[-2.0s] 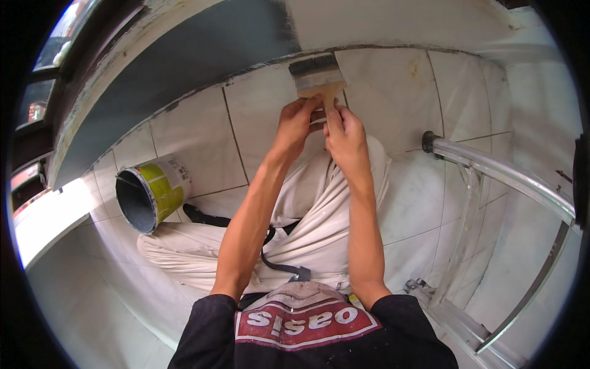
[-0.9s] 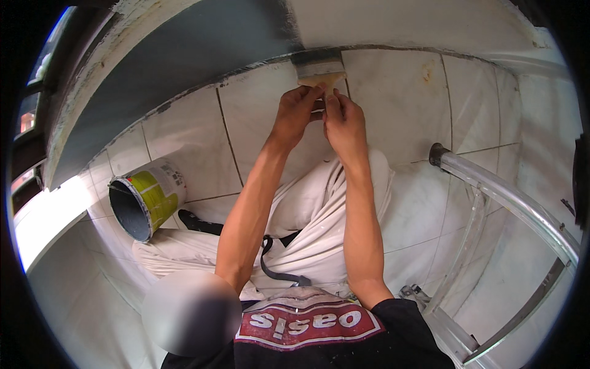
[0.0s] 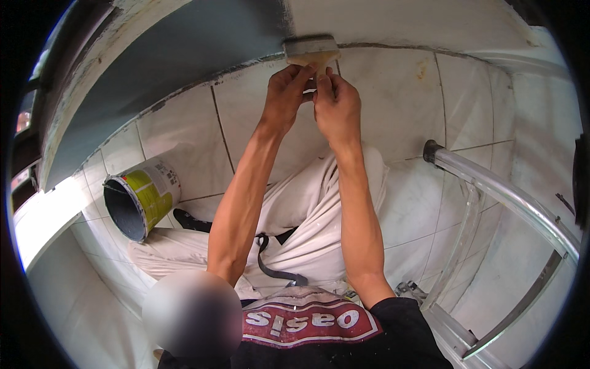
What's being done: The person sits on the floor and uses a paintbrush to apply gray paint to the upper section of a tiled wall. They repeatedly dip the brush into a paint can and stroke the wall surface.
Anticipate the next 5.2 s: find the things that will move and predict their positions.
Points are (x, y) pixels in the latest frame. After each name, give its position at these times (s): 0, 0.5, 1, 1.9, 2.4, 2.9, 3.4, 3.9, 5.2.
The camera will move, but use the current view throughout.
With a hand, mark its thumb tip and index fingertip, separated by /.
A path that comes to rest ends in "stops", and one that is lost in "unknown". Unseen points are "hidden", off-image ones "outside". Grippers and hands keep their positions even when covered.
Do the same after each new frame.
wide wooden-handled paintbrush: (313, 58) (321, 26) (311, 48) (309, 76) (305, 53) (309, 28) (304, 38) (305, 57) (292, 13)
left hand: (312, 65)/(319, 69) (322, 41)/(330, 44) (312, 60)/(318, 60) (309, 84)/(314, 91) (302, 60)/(308, 66) (311, 46)/(319, 46) (305, 50)/(310, 51) (304, 65)/(311, 68) (300, 25)/(308, 38)
right hand: (322, 76)/(315, 90) (338, 66)/(321, 67) (322, 83)/(312, 80) (316, 95)/(312, 96) (314, 74)/(304, 82) (327, 74)/(309, 85) (316, 72)/(303, 70) (313, 83)/(303, 82) (312, 52)/(290, 76)

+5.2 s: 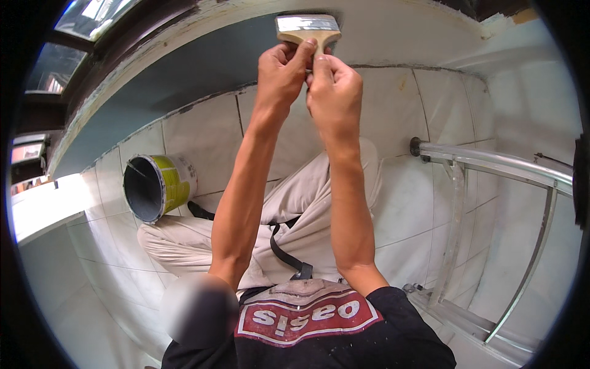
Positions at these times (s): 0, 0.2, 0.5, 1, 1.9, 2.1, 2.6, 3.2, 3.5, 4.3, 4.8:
wide wooden-handled paintbrush: (310, 35) (327, 72) (302, 119) (150, 185) (155, 176) (150, 175) (150, 150) (146, 141) (160, 136) (181, 127) (262, 108)
left hand: (314, 42)/(317, 53) (329, 92)/(333, 90) (274, 188)/(273, 183) (220, 151)/(226, 149) (290, 158)/(291, 148) (288, 161)/(290, 150) (282, 161)/(285, 155) (279, 163)/(283, 157) (282, 163)/(284, 154) (275, 158)/(278, 156) (264, 159)/(273, 142)
right hand: (321, 56)/(308, 72) (339, 111)/(326, 108) (322, 173)/(327, 147) (131, 186)/(142, 163) (145, 167)/(151, 164) (133, 163)/(142, 158) (123, 136)/(135, 130) (101, 120)/(131, 123) (121, 103)/(148, 118) (164, 88)/(179, 109) (317, 102)/(284, 108)

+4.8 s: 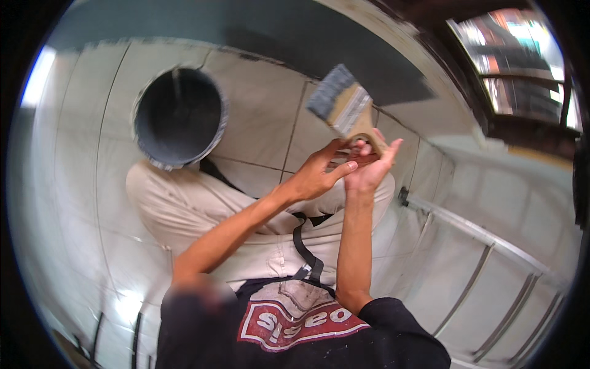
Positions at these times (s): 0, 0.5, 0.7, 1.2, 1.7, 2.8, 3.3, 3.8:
wide wooden-handled paintbrush: (354, 117) (376, 141) (391, 127) (407, 110) (395, 105) (387, 105) (398, 102) (401, 107)
left hand: (352, 162)/(355, 150) (379, 158)/(378, 152) (395, 143)/(393, 139) (410, 124)/(406, 123) (397, 118)/(392, 116) (386, 117)/(383, 117) (395, 114)/(391, 114) (401, 120)/(396, 120)
right hand: (403, 144)/(375, 130) (374, 170)/(369, 158) (386, 153)/(381, 145) (403, 132)/(395, 125) (389, 127)/(383, 120) (381, 127)/(379, 120) (393, 125)/(391, 117) (394, 131)/(391, 124)

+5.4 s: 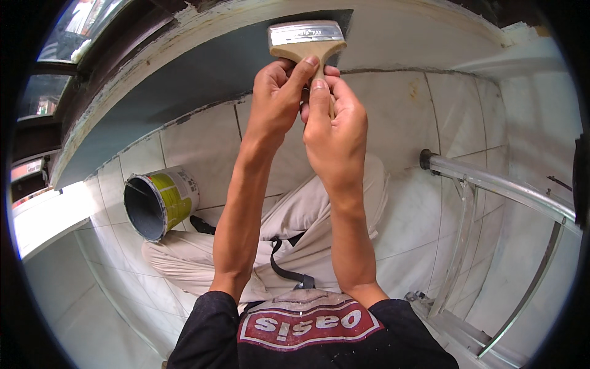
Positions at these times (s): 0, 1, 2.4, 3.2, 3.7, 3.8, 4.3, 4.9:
wide wooden-handled paintbrush: (308, 46) (312, 66) (312, 76) (306, 87) (310, 97) (310, 96) (311, 97) (308, 72)
left hand: (313, 57)/(327, 73) (317, 82)/(320, 79) (314, 87)/(323, 89) (309, 97)/(314, 99) (312, 107)/(318, 113) (310, 108)/(316, 114) (311, 106)/(321, 110) (308, 80)/(319, 81)
right hand: (318, 80)/(307, 85) (320, 100)/(316, 89) (320, 102)/(314, 99) (311, 110)/(311, 107) (315, 114)/(315, 113) (316, 114)/(316, 112) (317, 114)/(315, 116) (315, 96)/(308, 101)

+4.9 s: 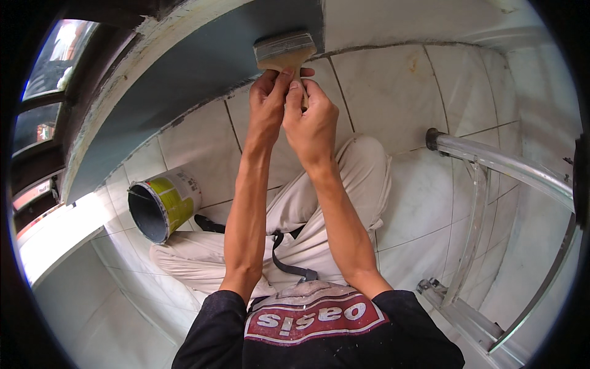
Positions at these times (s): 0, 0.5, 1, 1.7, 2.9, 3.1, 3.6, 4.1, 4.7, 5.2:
wide wooden-handled paintbrush: (287, 58) (281, 43) (298, 48) (303, 75) (289, 45) (293, 48) (302, 63) (308, 78) (311, 65) (309, 35)
left hand: (288, 67)/(302, 66) (287, 61)/(305, 58) (307, 63)/(316, 61) (306, 85)/(314, 91) (293, 61)/(305, 63) (301, 70)/(310, 64) (309, 76)/(315, 78) (312, 87)/(319, 94) (313, 74)/(324, 78) (314, 51)/(327, 54)
right hand: (295, 83)/(291, 88) (299, 91)/(298, 86) (315, 80)/(307, 78) (312, 93)/(311, 95) (303, 82)/(296, 83) (310, 94)/(305, 90) (316, 87)/(310, 89) (320, 93)/(319, 93) (319, 84)/(315, 92) (325, 69)/(319, 73)

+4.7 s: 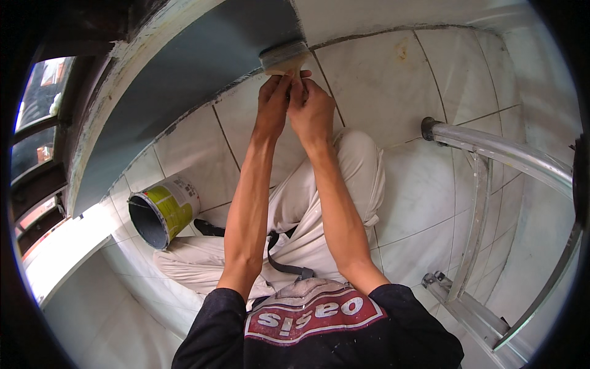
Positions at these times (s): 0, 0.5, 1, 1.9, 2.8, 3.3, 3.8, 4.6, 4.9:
wide wooden-handled paintbrush: (287, 63) (268, 35) (304, 113) (550, 109) (181, 53) (449, 50) (235, 185) (253, 155) (250, 161)
green and white paint bucket: (163, 212) (163, 212) (163, 212) (170, 174) (187, 205) (238, 167) (231, 181) stops
left hand: (289, 72)/(303, 74) (275, 51)/(293, 50) (194, 203)/(201, 180) (138, 197)/(155, 181) (151, 219)/(168, 199) (187, 173)/(214, 149) (148, 231)/(152, 207) (341, 165)/(338, 149) (337, 154)/(336, 140)
right hand: (296, 81)/(294, 90) (286, 69)/(285, 72) (324, 156)/(317, 146) unknown

